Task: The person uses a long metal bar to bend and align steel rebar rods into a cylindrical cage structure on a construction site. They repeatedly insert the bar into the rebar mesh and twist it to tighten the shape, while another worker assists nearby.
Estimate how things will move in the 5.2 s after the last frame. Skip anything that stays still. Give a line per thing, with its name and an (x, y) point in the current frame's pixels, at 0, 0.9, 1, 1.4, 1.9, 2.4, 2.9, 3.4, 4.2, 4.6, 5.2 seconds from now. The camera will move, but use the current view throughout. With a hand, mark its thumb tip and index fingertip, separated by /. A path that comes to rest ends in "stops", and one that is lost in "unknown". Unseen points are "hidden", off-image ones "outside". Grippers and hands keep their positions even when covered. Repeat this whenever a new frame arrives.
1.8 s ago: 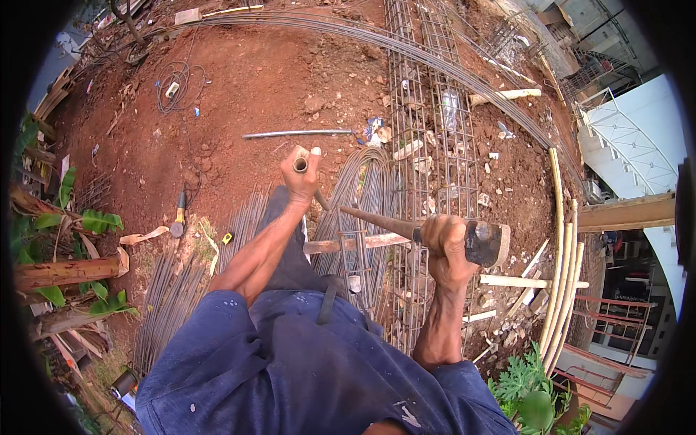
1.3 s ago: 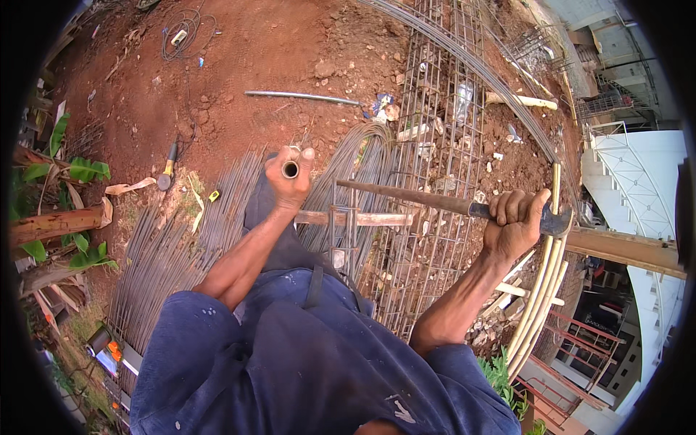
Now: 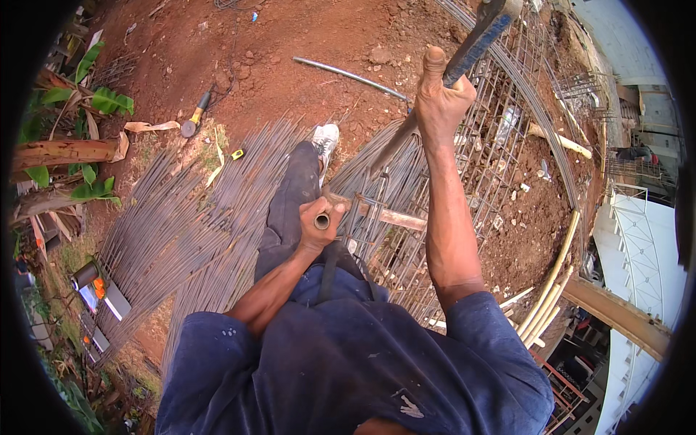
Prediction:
rusty hollow metal pipe: (323, 221) (319, 218) (315, 213) (322, 207) (327, 211) (348, 207) (353, 193) (432, 245) (439, 258) (423, 136) (409, 153)
long crowbar with blue hooked end: (419, 114) (436, 281) (438, 288) (422, 308) (516, 352) (496, 373) (412, 339) (401, 322) (408, 339) (410, 334) (407, 327)
left hand: (340, 204)/(325, 218) (336, 207)/(324, 215) (334, 203)/(321, 210) (331, 198)/(317, 205) (342, 208)/(329, 209) (367, 186)/(349, 191) (377, 184)/(359, 187) (517, 144)/(443, 170) (621, 132)/(568, 165) (464, 123)/(431, 140) (441, 141)/(417, 158)
right hand: (431, 53)/(424, 89) (483, 328)/(469, 332) (478, 327)/(458, 327) (449, 340)/(432, 340) (568, 423)/(545, 410) (535, 428)/(511, 418) (437, 340)/(420, 345) (393, 307)/(386, 309) (407, 321)/(392, 326) (408, 315)/(393, 323) (405, 309)/(392, 320)

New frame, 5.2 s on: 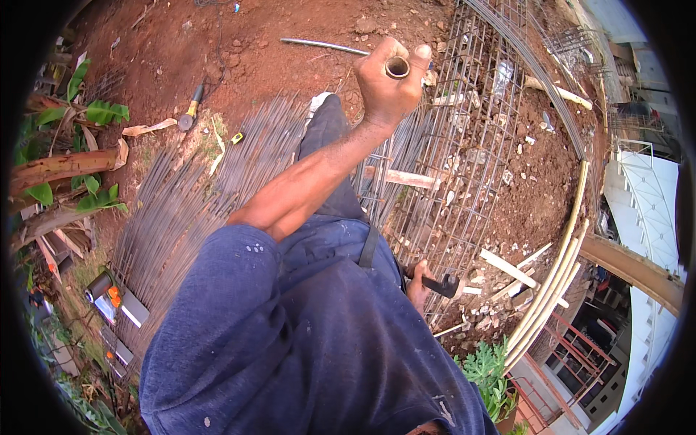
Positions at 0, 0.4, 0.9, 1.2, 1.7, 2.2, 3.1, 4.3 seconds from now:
rusty hollow metal pipe: (397, 69) (386, 74) (403, 57) (398, 51) (383, 24) (394, 100) (390, 87) (393, 80)
long crowbar with blue hooked end: (428, 282) (428, 281) (426, 277) (428, 273) (426, 264) (425, 257) (428, 242) (435, 231)
left hand: (426, 51)/(406, 73) (406, 45)/(394, 76) (421, 34)/(409, 61) (413, 28)/(405, 54) (395, 3)/(389, 29) outside/(391, 20) outside outside
right hand: (423, 261)/(411, 275) (423, 259)/(410, 273) (422, 258)/(411, 273) (424, 254)/(414, 268) (427, 247)/(417, 260) (428, 241)/(418, 255) (437, 229)/(426, 242) (451, 221)/(438, 230)

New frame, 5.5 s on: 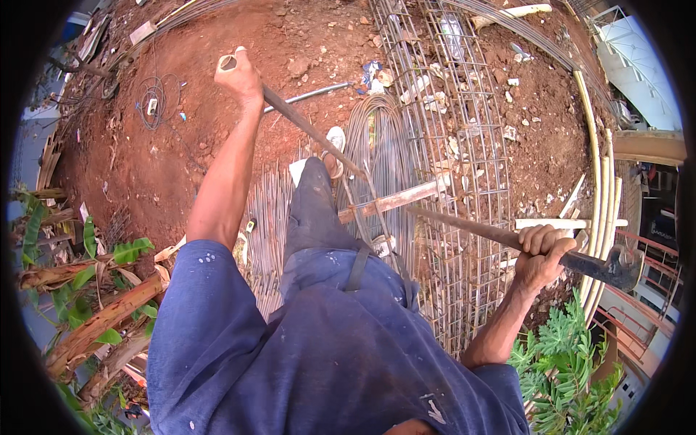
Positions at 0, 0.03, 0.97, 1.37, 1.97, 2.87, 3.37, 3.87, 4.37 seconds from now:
rusty hollow metal pipe: (296, 119) (293, 117) (269, 70) (265, 97) (291, 115) (285, 110) (280, 102) (301, 109) (307, 89)
long crowbar with blue hooked end: (509, 238) (513, 228) (347, 35) (345, 48) (358, 96) (356, 112) (354, 103) (350, 92) (350, 78)
left hand: (241, 49)/(246, 63) (239, 50)/(244, 65) (231, 70)/(227, 82) (194, 90)/(204, 101) (201, 91)/(215, 90) (206, 92)/(200, 98) (209, 91)/(205, 101) (238, 82)/(234, 97) (252, 67)/(265, 80)
right hand: (568, 253)/(540, 257) (576, 251)/(546, 243) outside outside outside (311, 17)/(319, 26) (311, 25)/(317, 27) (309, 10)/(314, 13) outside/(321, 4)

